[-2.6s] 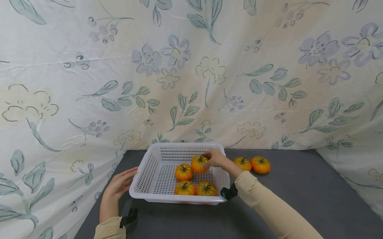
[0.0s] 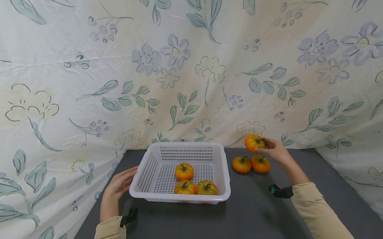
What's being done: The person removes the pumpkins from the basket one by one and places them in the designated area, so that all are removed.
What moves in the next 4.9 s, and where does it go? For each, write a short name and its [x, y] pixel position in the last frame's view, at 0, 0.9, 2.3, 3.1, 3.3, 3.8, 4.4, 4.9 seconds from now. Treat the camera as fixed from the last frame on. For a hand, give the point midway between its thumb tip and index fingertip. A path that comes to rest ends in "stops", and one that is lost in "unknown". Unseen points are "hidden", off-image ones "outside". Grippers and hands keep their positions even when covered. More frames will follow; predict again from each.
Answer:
small orange pumpkin: [255, 143] [276, 154] [279, 165] stops
right hand: [260, 143] [283, 154] [287, 164] [277, 149] [269, 145] [251, 139] [232, 143] [216, 150]

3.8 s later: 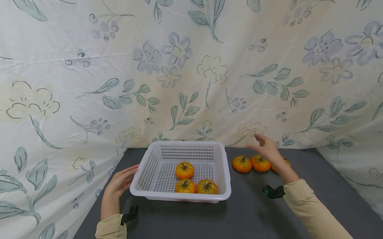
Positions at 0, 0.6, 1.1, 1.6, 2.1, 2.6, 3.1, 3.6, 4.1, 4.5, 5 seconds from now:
small orange pumpkin: [206, 189] [206, 189] [206, 189] [206, 189] [206, 189] [206, 189] [206, 189] [206, 188] [206, 187] [205, 185] [206, 179]
right hand: [252, 139] [233, 143] [217, 150] [207, 162] [206, 176] [207, 181] [208, 183] [204, 185] [205, 186] [205, 182] [206, 176]

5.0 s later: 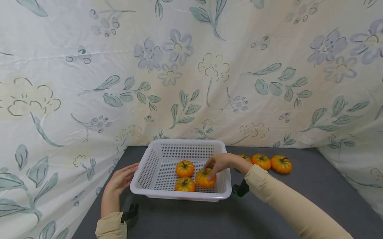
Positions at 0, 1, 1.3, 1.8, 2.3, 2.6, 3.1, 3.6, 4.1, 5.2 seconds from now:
small orange pumpkin: [206, 178] [216, 166] [224, 163] [233, 164] [241, 170] [244, 175] [245, 180] stops
right hand: [206, 175] [219, 163] [227, 159] [237, 160] [246, 166] [248, 172] [249, 177] [250, 180] [252, 179] [253, 167]

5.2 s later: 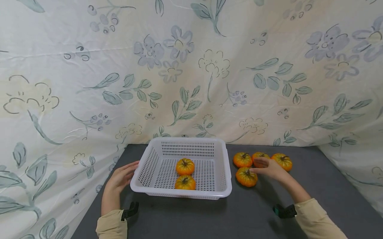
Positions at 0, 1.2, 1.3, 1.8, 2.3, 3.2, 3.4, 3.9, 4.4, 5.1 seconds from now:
right hand: [254, 164] [231, 149] [229, 148] [217, 148] [209, 151] [197, 159] [195, 162] [191, 170] [188, 173] [188, 177]

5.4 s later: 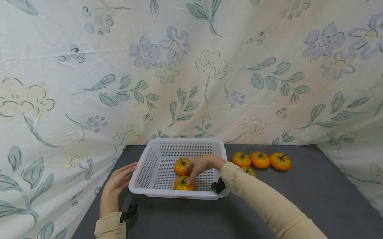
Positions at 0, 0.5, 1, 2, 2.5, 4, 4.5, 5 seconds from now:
small orange pumpkin: [184, 185] [184, 185] [185, 185] [188, 183] [185, 186] [188, 172] [192, 168] [201, 166]
right hand: [186, 179] [184, 181] [185, 183] [188, 181] [186, 184] [190, 169] [196, 165] [204, 162]

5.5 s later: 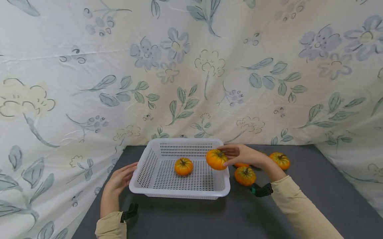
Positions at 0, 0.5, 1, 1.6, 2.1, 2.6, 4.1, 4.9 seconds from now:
small orange pumpkin: [217, 159] [236, 159] [250, 163] [264, 170] [266, 175] stops
right hand: [222, 156] [241, 156] [258, 160] [270, 168] [271, 173] [271, 173] [266, 157] [242, 148]

